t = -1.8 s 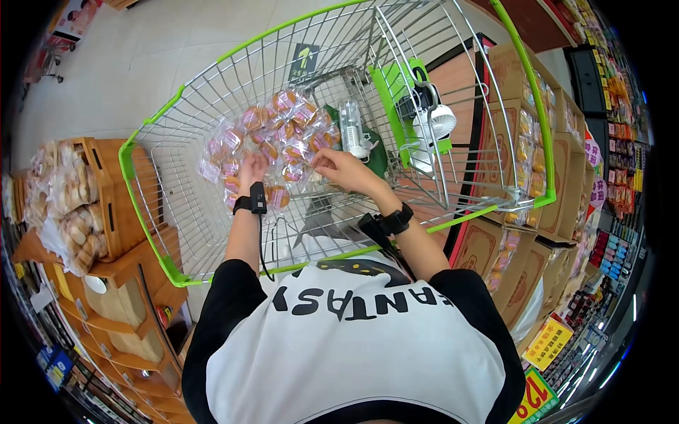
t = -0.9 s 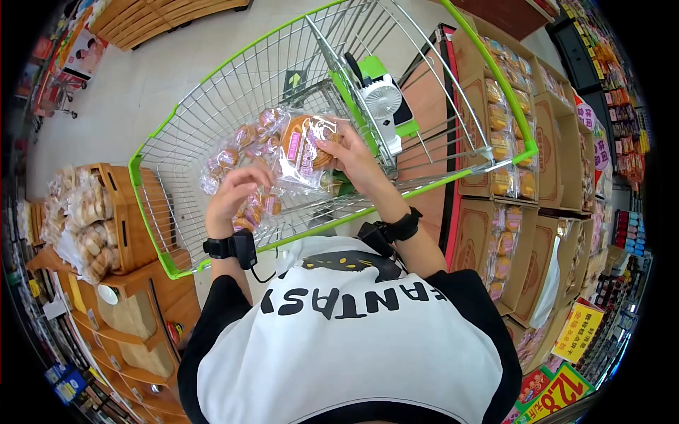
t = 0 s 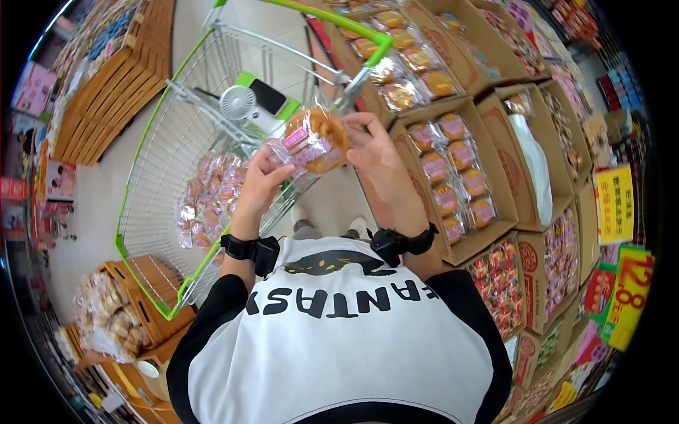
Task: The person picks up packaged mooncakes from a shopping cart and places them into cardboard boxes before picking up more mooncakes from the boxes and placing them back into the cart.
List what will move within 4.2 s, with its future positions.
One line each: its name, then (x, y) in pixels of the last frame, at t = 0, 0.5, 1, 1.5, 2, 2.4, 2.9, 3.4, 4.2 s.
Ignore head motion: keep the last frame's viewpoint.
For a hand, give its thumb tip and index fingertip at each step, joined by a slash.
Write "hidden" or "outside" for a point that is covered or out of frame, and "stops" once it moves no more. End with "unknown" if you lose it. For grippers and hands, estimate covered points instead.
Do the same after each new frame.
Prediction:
wrapped mooncake with pink label: (314, 141) (423, 208) (496, 209) (468, 229) (461, 228) (462, 230) (458, 231) stops
left hand: (291, 165)/(289, 138) (420, 176)/(420, 166) (476, 204)/(482, 191) (459, 221)/(464, 211) (453, 221)/(463, 208) (454, 217)/(461, 208) (455, 223)/(461, 221) (456, 218)/(460, 215) (462, 198)/(474, 195)
right hand: (347, 153)/(346, 117) (428, 223)/(426, 199) (494, 214)/(499, 206) (477, 227)/(488, 228) (478, 227)/(477, 229) (484, 227)/(481, 228) (467, 223)/(468, 224) (459, 223)/(459, 224) (471, 202)/(470, 200)

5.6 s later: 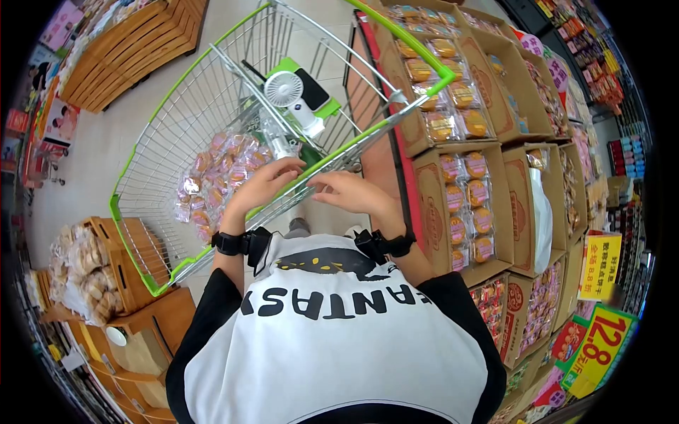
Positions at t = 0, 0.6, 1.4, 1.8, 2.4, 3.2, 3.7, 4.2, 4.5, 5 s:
wrapped mooncake with pink label: hidden hidden (206, 233) (212, 238) (207, 225) (202, 146) (252, 143) (354, 166) (412, 186) (465, 210)
left hand: (295, 173)/(304, 163) (189, 159)/(196, 152) (215, 223)/(214, 222) (224, 243)/(217, 233) (221, 224)/(217, 222) (189, 151)/(190, 142) (232, 137)/(237, 125) (334, 151)/(339, 142) (397, 171)/(399, 163) (459, 197)/(459, 185)
right hand: (316, 197)/(314, 184) (223, 160)/(218, 152) (226, 179)/(228, 180) (229, 178)/(230, 179) (211, 169)/(214, 166) (227, 156)/(227, 147) (277, 156)/(278, 140) (374, 176)/(371, 167) (427, 199)/(423, 190) (471, 222)/(466, 215)

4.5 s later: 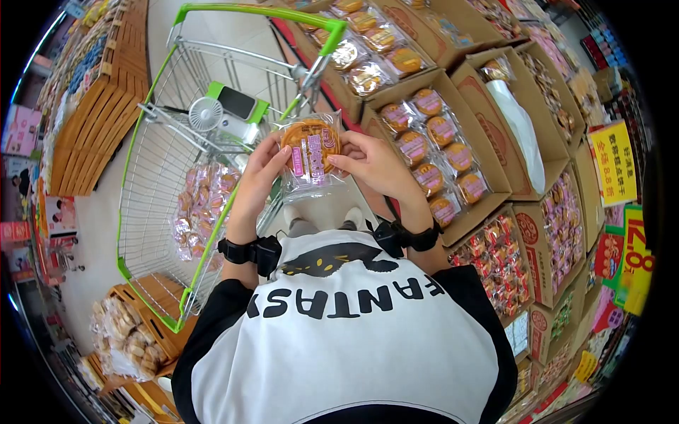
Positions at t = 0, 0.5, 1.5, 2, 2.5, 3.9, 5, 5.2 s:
wrapped mooncake with pink label: (310, 152) (392, 152) (420, 94) (432, 84) (439, 92) (429, 106) (437, 96) (437, 94)
left hand: (287, 144)/(294, 135) (377, 140)/(380, 129) (404, 82)/(406, 75) (412, 77)/(417, 60) (417, 90)/(429, 66) (419, 104)/(421, 100) (416, 124)/(429, 108) (417, 122)/(427, 108)
right hand: (333, 158)/(331, 150) (407, 162)/(404, 157) (434, 108)/(433, 112) (443, 100)/(440, 111) (460, 105)/(463, 101) (436, 115)/(435, 117) (439, 108)/(448, 103) (433, 107)/(444, 100)

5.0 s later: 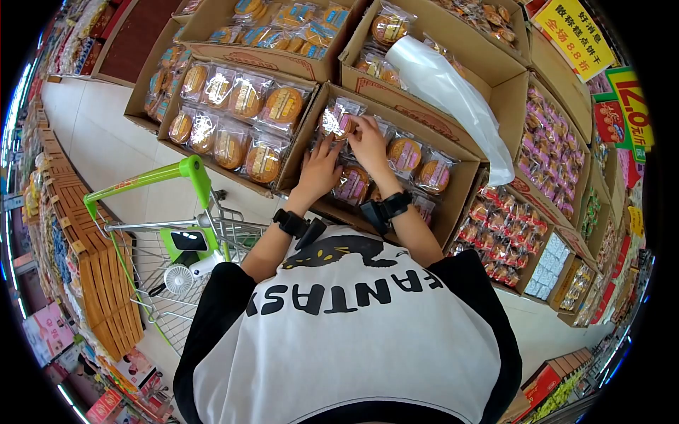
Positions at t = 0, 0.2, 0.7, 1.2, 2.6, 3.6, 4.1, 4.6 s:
left hand: (339, 165)/(340, 139) (337, 163)/(338, 140) (332, 164)/(335, 146) (304, 200)/(308, 188) (268, 297)/(268, 287) (196, 346)/(193, 340) (242, 317)/(245, 315) (266, 312)/(264, 309)
right hand: (350, 130)/(357, 114) (343, 136)/(350, 115) (346, 140)/(348, 122) (367, 280)/(369, 265) outside (195, 357)/(192, 356) (210, 339)/(208, 338) (224, 327)/(224, 323)

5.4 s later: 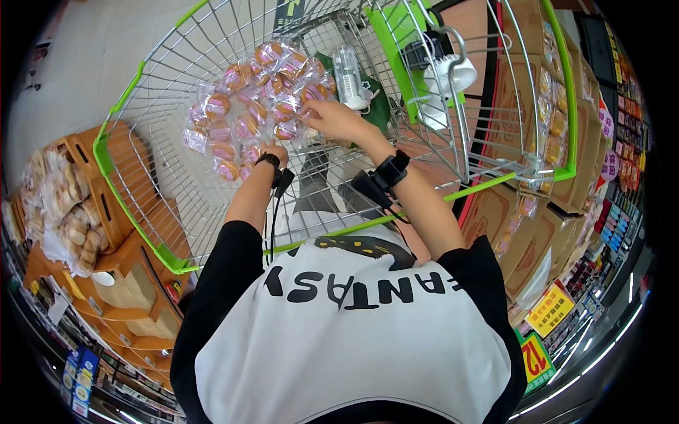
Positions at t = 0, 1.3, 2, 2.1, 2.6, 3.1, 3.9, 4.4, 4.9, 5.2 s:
wrapped mooncake with pink label: (276, 152) (457, 218) (531, 257) (533, 261) (525, 251) (517, 238) (511, 221) (513, 221) (517, 224) (518, 226)
left hand: (278, 166)/(280, 159) (417, 271)/(435, 248) (503, 279)/(518, 274) (508, 281)/(522, 278) (509, 271)/(524, 261) (508, 255)/(518, 253) (502, 235)/(512, 235) (500, 233)/(510, 233) (499, 231)/(508, 233) (513, 234)/(517, 236)
right hand: (306, 119)/(306, 110) (462, 240)/(453, 221) (529, 269)/(534, 252) (532, 270)/(536, 254) (528, 261)/(530, 253) (520, 248)/(521, 246) (514, 227)/(515, 229) (513, 229)/(518, 234) (513, 229)/(525, 231) (516, 234)/(525, 233)

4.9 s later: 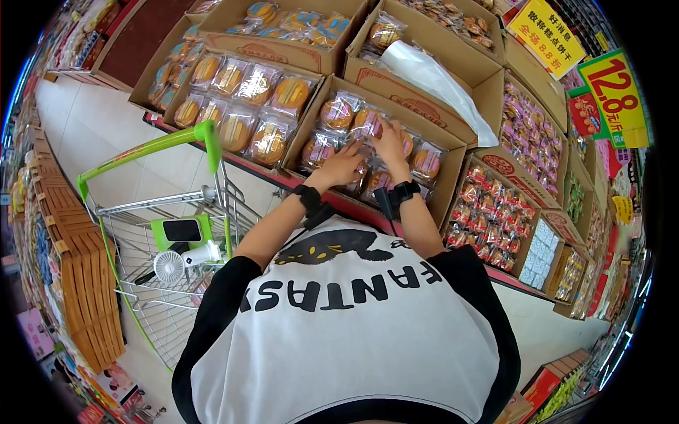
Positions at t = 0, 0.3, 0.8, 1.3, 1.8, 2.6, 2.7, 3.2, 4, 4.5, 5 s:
wrapped mooncake with pink label: hidden hidden hidden hidden hidden hidden hidden hidden (253, 347) (247, 346) (202, 345)
left hand: (358, 169)/(368, 151) (353, 159)/(361, 149) (306, 193)/(310, 182) (280, 276)/(279, 258) (250, 308)/(247, 293) (196, 360)/(183, 353) (198, 359)/(187, 352) (221, 346)/(216, 341) (251, 337)/(240, 336) (247, 340)/(242, 342) (201, 337)/(198, 335)
right hand: (370, 135)/(379, 112) (374, 135)/(380, 114) (372, 144)/(368, 134) (327, 205)/(318, 195) (274, 242)/(263, 234) (202, 330)/(191, 330) (200, 333)/(191, 336) (199, 336)/(194, 340) (214, 333)/(213, 332) (210, 337)/(209, 334) (205, 343)/(201, 337)

